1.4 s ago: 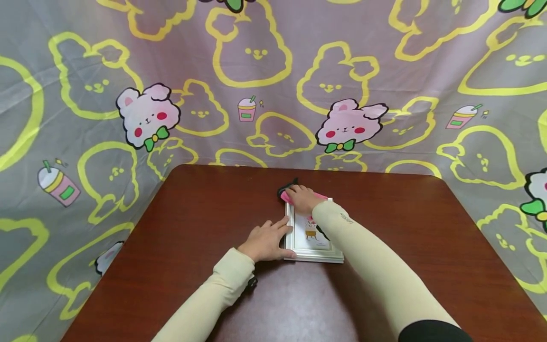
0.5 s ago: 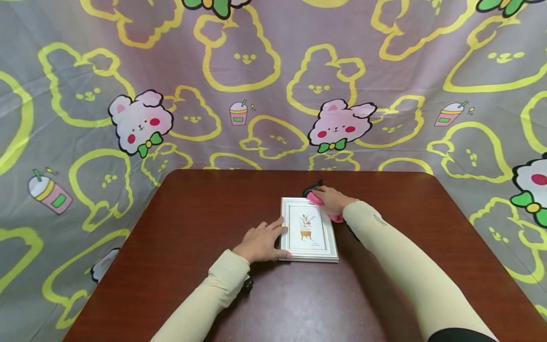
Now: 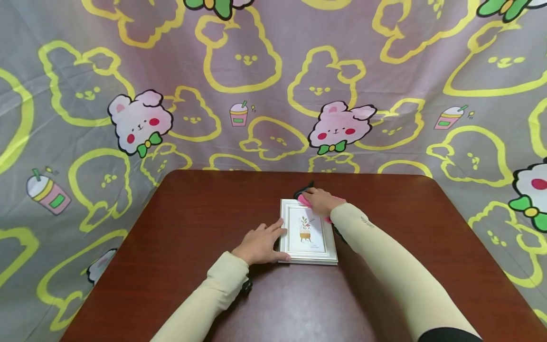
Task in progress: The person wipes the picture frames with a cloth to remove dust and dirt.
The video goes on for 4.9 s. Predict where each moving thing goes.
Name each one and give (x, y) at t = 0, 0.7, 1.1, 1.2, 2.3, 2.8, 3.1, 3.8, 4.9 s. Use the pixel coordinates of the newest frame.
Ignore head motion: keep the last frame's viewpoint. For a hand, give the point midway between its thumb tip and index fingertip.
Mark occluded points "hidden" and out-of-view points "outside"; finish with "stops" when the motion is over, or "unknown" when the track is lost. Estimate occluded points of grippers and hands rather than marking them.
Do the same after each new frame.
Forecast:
pink cloth with black trim: (315, 203) (295, 199) (300, 199) (306, 201) (320, 200) (297, 199) (298, 199) (322, 201) (322, 202)
right hand: (305, 199) (283, 199) (290, 198) (295, 198) (307, 198) (287, 199) (287, 198) (311, 198) (312, 198)

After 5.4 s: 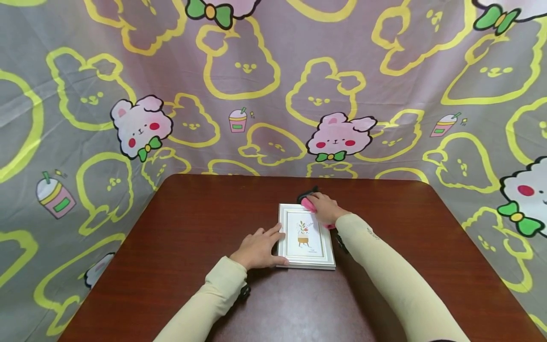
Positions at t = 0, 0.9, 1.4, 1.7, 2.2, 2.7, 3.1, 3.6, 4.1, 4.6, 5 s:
pink cloth with black trim: (320, 209) (311, 216) (313, 231) (313, 234) (312, 228) (308, 227) (314, 243) (314, 246) (309, 224) (310, 230) (313, 243)
right hand: (311, 204) (307, 215) (305, 234) (306, 236) (304, 231) (301, 231) (305, 248) (301, 252) (297, 228) (300, 234) (301, 249)

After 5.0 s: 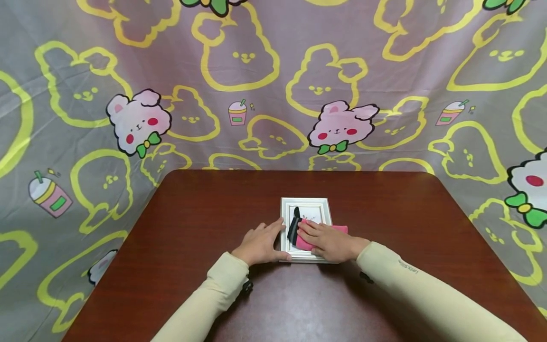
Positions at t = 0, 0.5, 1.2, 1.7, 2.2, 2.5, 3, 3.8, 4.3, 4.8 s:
pink cloth with black trim: (316, 237) (317, 237) (313, 217) (316, 221) (320, 238) (321, 240) (316, 220) (318, 229) (319, 235) (316, 223)
right hand: (304, 243) (305, 244) (301, 220) (304, 226) (307, 245) (307, 244) (304, 223) (306, 233) (307, 239) (306, 224)

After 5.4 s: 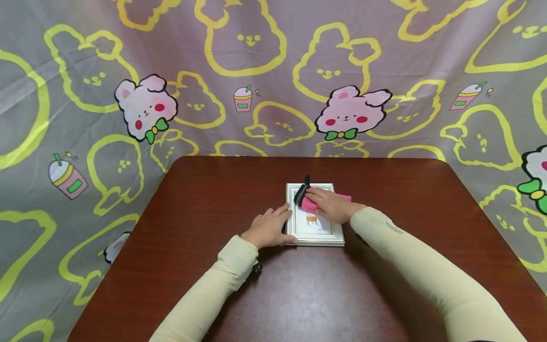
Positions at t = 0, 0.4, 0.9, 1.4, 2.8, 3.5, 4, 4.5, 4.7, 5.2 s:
pink cloth with black trim: (320, 201) (324, 214) (326, 223) (323, 202) (340, 207) (347, 239) (346, 232) (340, 195) stops
right hand: (310, 203) (314, 217) (315, 225) (314, 203) (336, 199) (344, 231) (343, 223) (336, 189) (334, 186) (335, 183)

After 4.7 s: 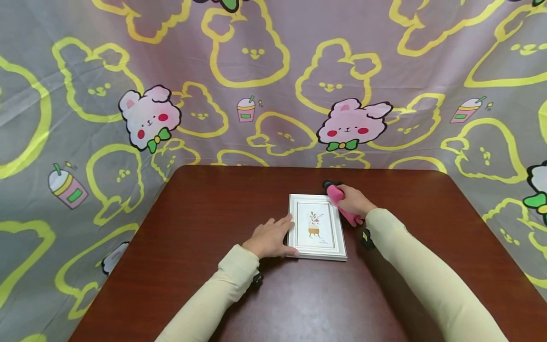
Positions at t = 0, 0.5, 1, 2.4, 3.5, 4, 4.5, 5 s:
pink cloth with black trim: (342, 203) (343, 202) (332, 194) (350, 199) (354, 238) (348, 221) (343, 201) (345, 205)
right hand: (336, 196) (337, 193) (323, 189) (346, 193) (350, 232) (346, 215) (340, 198) (342, 199)

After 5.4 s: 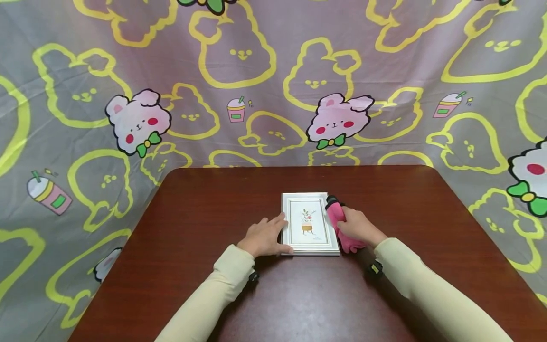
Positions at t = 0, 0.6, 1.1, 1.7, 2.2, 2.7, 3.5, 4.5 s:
pink cloth with black trim: (343, 226) (347, 245) (346, 245) (344, 235) (340, 216) (331, 249) (323, 269) (329, 270)
left hand: (290, 237) (291, 236) (291, 237) (291, 236) (291, 235) (291, 234) (290, 229) (334, 283)
right hand: (338, 219) (344, 239) (341, 241) (340, 228) (338, 210) (324, 250) (304, 270) (326, 218)

